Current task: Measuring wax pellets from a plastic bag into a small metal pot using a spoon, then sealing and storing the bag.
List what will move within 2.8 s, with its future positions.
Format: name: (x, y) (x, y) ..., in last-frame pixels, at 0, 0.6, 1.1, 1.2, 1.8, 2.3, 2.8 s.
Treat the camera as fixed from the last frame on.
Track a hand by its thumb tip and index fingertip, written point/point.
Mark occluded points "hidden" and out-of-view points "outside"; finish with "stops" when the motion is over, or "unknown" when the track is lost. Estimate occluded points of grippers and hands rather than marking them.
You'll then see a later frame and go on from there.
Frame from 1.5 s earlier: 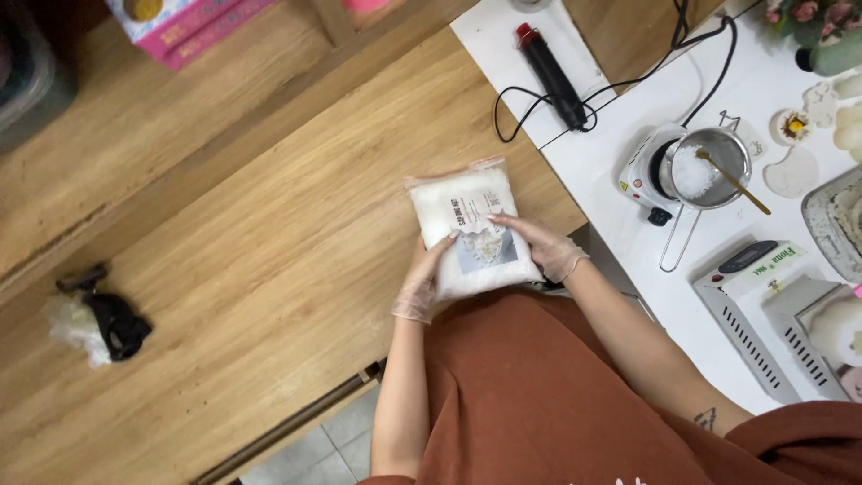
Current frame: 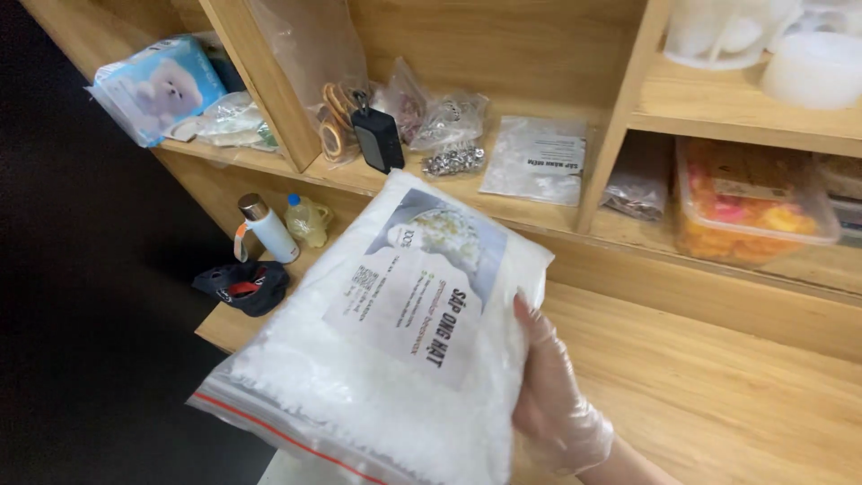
zip bag of white beeswax pellets: (391, 330) (510, 318) (562, 346) (570, 337) (574, 231) (553, 168) (522, 202)
left hand: (412, 431)/(444, 420) (381, 379)/(407, 376) (418, 322)/(420, 307) (456, 264)/(446, 238) (482, 183)/(499, 163) (488, 156)/(485, 115) (488, 184)/(507, 135)
right hand: (527, 296)/(473, 287) (569, 251)/(555, 250) (632, 267)/(613, 257) (645, 272)/(622, 261) (625, 172)/(610, 169) (579, 95)/(574, 111) (490, 130)/(512, 64)

